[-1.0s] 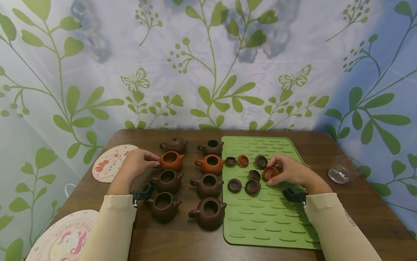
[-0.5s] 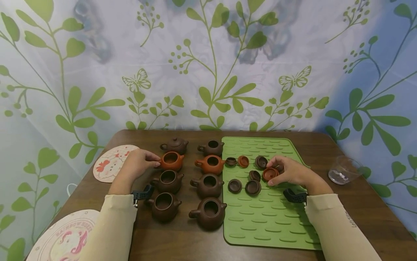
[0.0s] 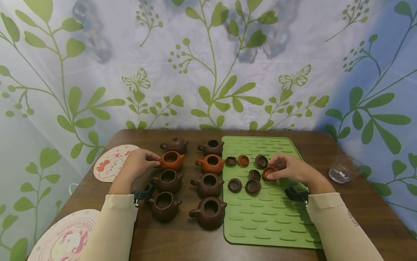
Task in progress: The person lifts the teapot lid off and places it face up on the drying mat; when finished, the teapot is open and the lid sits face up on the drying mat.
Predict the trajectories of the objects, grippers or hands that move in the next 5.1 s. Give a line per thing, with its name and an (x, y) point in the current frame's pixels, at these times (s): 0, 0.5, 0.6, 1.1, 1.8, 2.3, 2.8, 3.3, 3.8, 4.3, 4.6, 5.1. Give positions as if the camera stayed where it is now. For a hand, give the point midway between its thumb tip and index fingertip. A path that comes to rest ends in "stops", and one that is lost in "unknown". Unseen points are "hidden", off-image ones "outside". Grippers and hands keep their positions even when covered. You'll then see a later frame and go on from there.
dark brown clay teapot lid: (176, 142) (176, 142) (176, 142) (176, 142) (173, 139) (174, 140) (175, 138) (176, 131) (212, 136) (245, 149) (262, 164) (269, 186)
left hand: (162, 162) (159, 158) (159, 156) (163, 141) (168, 142) stops
right hand: (272, 171) (273, 156) (269, 151) (214, 138) (174, 139) (176, 139) (177, 136) (181, 130) (212, 124) (247, 145) (261, 165) (269, 187)

